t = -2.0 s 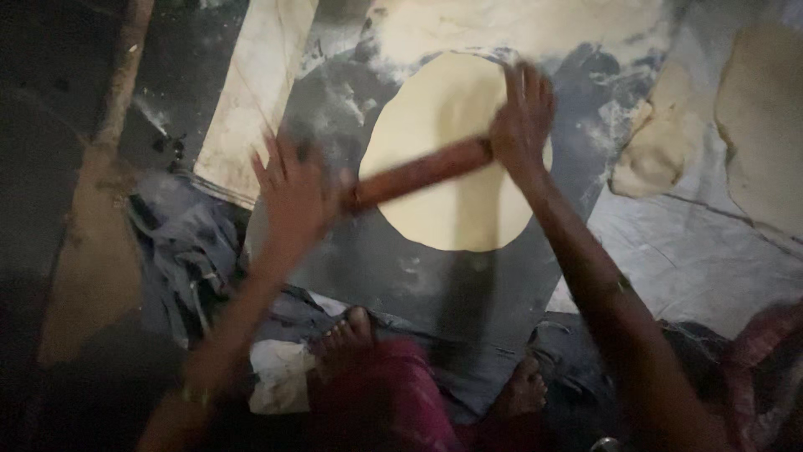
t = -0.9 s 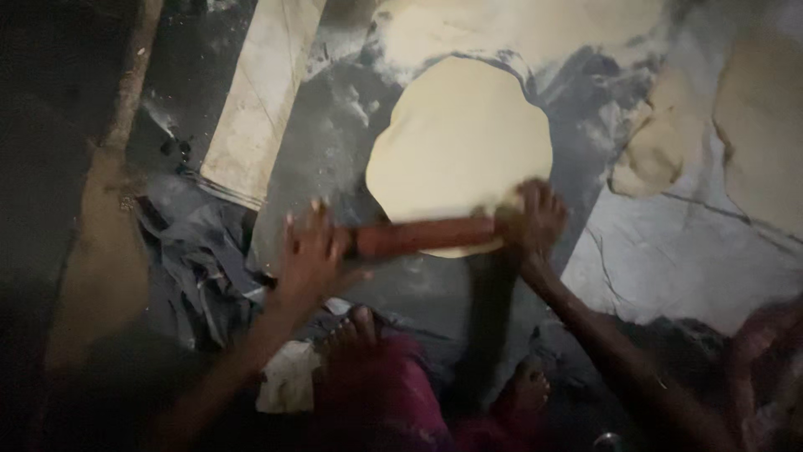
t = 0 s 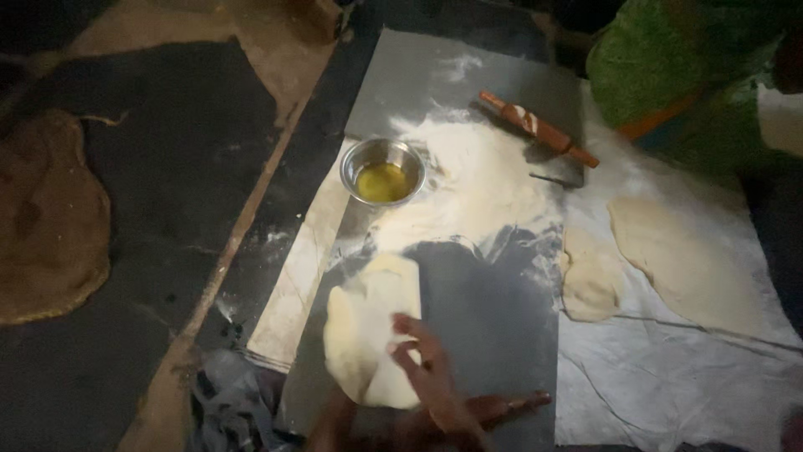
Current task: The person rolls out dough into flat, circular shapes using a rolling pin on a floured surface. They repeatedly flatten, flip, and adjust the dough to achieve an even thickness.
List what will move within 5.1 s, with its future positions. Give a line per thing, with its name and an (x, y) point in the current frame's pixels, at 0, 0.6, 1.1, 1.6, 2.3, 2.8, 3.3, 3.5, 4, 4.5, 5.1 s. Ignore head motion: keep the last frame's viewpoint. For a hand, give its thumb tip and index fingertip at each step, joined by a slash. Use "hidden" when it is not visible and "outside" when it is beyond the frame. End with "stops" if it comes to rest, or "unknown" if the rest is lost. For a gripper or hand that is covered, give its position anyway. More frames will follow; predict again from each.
dark reddish wooden rolling pin: (462, 416) (462, 416) (472, 364) (463, 358) (461, 351) (457, 361) (456, 359) (449, 335) (436, 221) (444, 315) (443, 363)
large thin dough round: (374, 330) (674, 228) (688, 234) stops
pale dough disc: (591, 289) (591, 289) (590, 270) (534, 250) (500, 266) (501, 267) (484, 206) (462, 266) (454, 262) (457, 272) (454, 248)
left hand: (416, 312)/(408, 290) outside/(437, 427) (405, 422)/(397, 382) (402, 411)/(390, 370) (406, 412)/(393, 366) (400, 419)/(388, 381) (399, 425)/(389, 385) (390, 380)/(385, 350) (409, 213)/(383, 179) (396, 384)/(392, 355) (414, 424)/(393, 394)
right hand: (408, 339)/(410, 317) (658, 247)/(686, 251) (604, 275)/(623, 278) (524, 271)/(533, 254) (515, 270)/(544, 259) (520, 261)/(522, 259) (459, 241)/(466, 221) (476, 295)/(469, 273) (503, 210)/(510, 190) (479, 273)/(494, 258) (456, 253)/(456, 239)

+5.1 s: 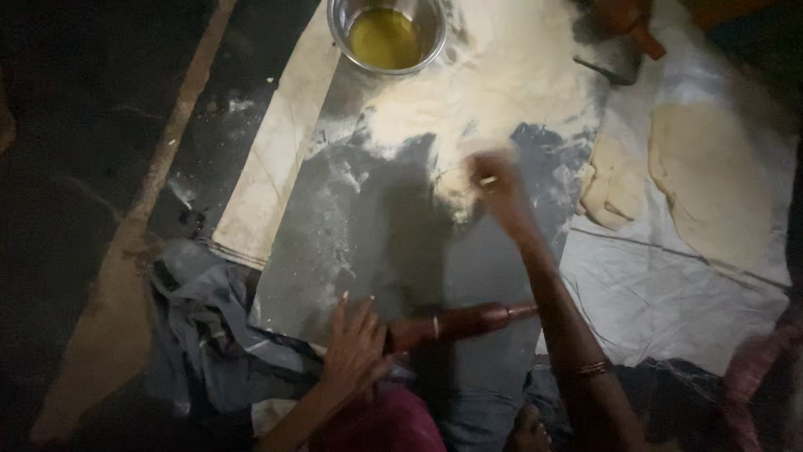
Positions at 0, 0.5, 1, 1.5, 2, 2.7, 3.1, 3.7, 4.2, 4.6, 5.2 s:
dark reddish wooden rolling pin: (447, 326) (433, 236) (436, 274) (438, 260) (448, 344) (448, 347) (427, 212) (425, 191) (442, 299) (445, 366) (437, 370)
pale dough disc: (464, 176) (442, 226) (442, 226) (442, 226) (447, 234) (445, 209) (443, 220) (443, 220) (443, 220) (448, 226) (459, 268)
left hand: (396, 357)/(376, 326) (388, 224)/(380, 178) (378, 275)/(368, 229) (390, 270)/(373, 221) (388, 376)/(383, 332) (395, 381)/(386, 339) (379, 183)/(347, 137) (375, 157)/(342, 114) (386, 327)/(377, 304) (388, 374)/(389, 351) (377, 379)/(381, 362)
right hand: (463, 180)/(464, 162) (505, 208)/(512, 190) (503, 256)/(510, 226) (505, 248)/(518, 219) (476, 234)/(484, 232) (447, 249)/(454, 224) (513, 168)/(516, 140) (510, 140)/(508, 117) (513, 245)/(522, 220) (483, 239)/(491, 227) (450, 309)/(455, 271)

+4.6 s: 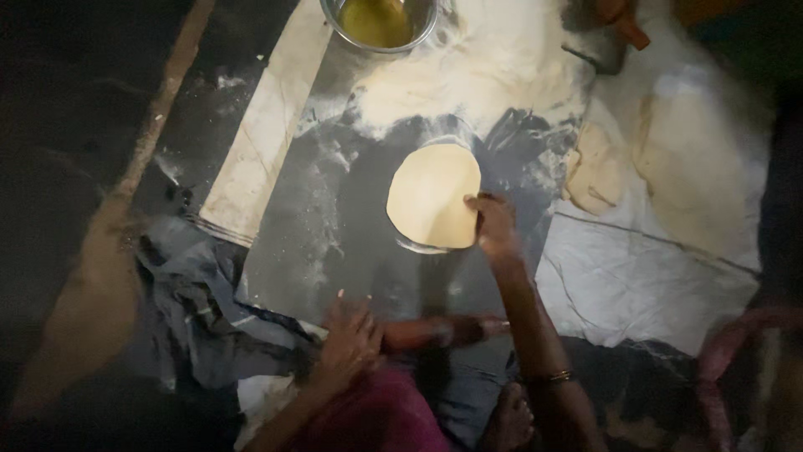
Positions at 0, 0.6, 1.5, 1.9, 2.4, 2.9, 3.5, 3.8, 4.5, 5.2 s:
dark reddish wooden rolling pin: (429, 333) (421, 336) (398, 183) (417, 244) (426, 266) (411, 225) (418, 331) (420, 335) (386, 235) (385, 210)
pale dough disc: (434, 196) (444, 236) (418, 212) (418, 212) (418, 212) (418, 212) (415, 225) (504, 208) (400, 214) (400, 214)
left hand: (374, 341)/(375, 319) (363, 345)/(367, 329) (345, 148)/(324, 107) (363, 237)/(361, 191) (364, 251)/(363, 218) (359, 216)/(333, 174) (357, 348)/(351, 322) (354, 346)/(351, 327) (325, 244)/(303, 202) (321, 197)/(315, 164)
right hand: (467, 210)/(475, 199) (435, 277)/(439, 241) (471, 151)/(474, 121) (490, 235)/(499, 212) (493, 245)/(496, 224) (473, 203)/(482, 183) (444, 229)/(450, 230) (546, 204)/(536, 193) (443, 207)/(445, 174) (455, 180)/(471, 162)

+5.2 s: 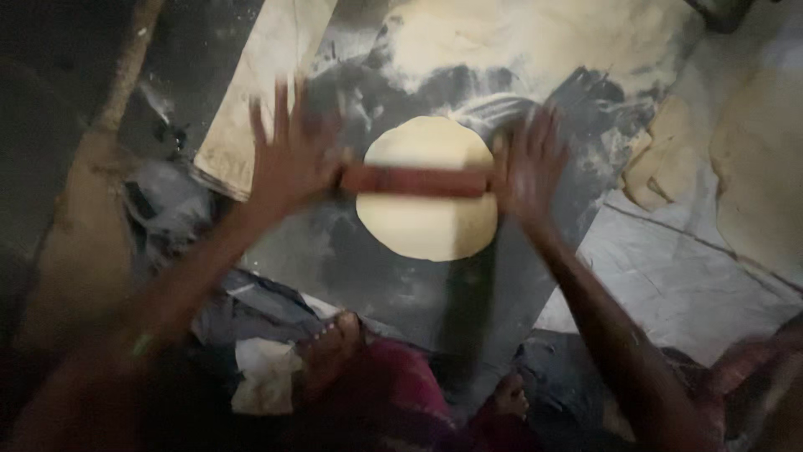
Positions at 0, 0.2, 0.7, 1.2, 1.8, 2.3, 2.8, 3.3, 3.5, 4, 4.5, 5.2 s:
dark reddish wooden rolling pin: (415, 181) (424, 132) (445, 185) (445, 264) (445, 257) (416, 196) (431, 315) hidden hidden hidden hidden (418, 148)
pale dough disc: (428, 188) (428, 188) (428, 188) (428, 188) (428, 188) (428, 188) (436, 187) (359, 238) (469, 257) (459, 204) (459, 216) (448, 190)
left hand: (341, 160)/(336, 117) (359, 59)/(335, 3) (393, 149)/(390, 94) (385, 275)/(383, 229) (382, 281)/(363, 227) (342, 186)/(316, 134) (355, 318)/(365, 293) (430, 217)/(430, 171) (430, 225)/(426, 178) (417, 238)/(407, 191) (410, 237)/(396, 190) (346, 94)/(324, 36)
right hand: (504, 152)/(526, 130) (517, 72)/(555, 41) (536, 161)/(567, 136) (523, 255)/(541, 221) (532, 224)/(538, 212) (496, 156)/(509, 117) (490, 229)/(506, 229) (401, 245)/(401, 229) (404, 233)/(403, 206) (423, 222)/(433, 173) (462, 235)/(487, 191) (499, 102)/(526, 61)

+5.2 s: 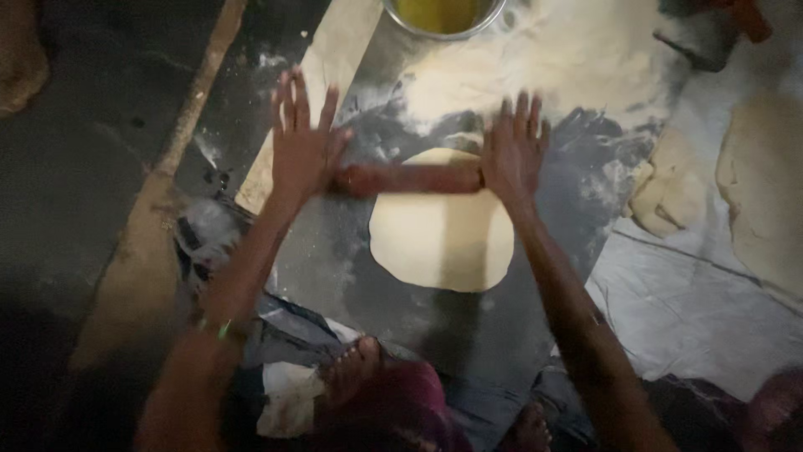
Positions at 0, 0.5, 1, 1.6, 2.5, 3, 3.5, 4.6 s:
dark reddish wooden rolling pin: (414, 180) (408, 178) (424, 303) (464, 258) (459, 241) (413, 218) (416, 298) (431, 327)
pale dough disc: (442, 221) (442, 221) (442, 221) (442, 221) (442, 221) (442, 221) (442, 221) (441, 239)
left hand: (349, 135)/(330, 88) (334, 133)/(307, 86) (348, 303)/(355, 280) (421, 234)/(415, 182) (408, 253)/(389, 197) (347, 224)/(324, 181) (342, 299)/(337, 285) (367, 333)/(364, 303)
right hand: (489, 138)/(511, 101) (477, 115)/(508, 83) (500, 305)/(508, 276) (551, 255)/(571, 233) (551, 225)/(558, 209) (488, 169)/(496, 137) (485, 277)/(505, 259) (496, 258)/(514, 251)

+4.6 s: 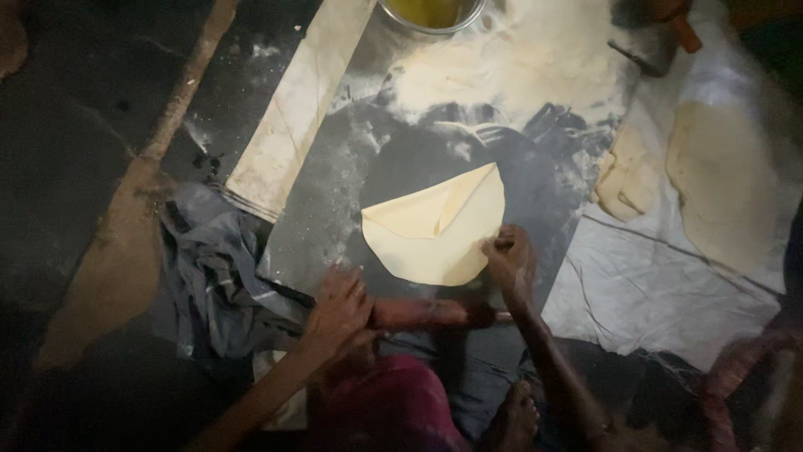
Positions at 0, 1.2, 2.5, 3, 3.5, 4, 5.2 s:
dark reddish wooden rolling pin: (430, 314) (435, 309) (430, 313) (431, 276) (403, 208) (399, 166) (464, 310)
pale dough disc: (437, 229) (453, 198) (478, 212) (439, 211) stops
left hand: (368, 323)/(364, 295) (395, 324)/(386, 275) (411, 343)/(406, 306) (372, 300)/(365, 252) (337, 190)/(313, 141) (341, 123)/(315, 83) (398, 327)/(408, 281)
right hand: (486, 246)/(502, 239) (503, 248)/(511, 229) (463, 224)/(489, 203) (491, 242)/(499, 211) (474, 173)/(489, 147) (461, 116)/(481, 85) (537, 317)/(544, 289)

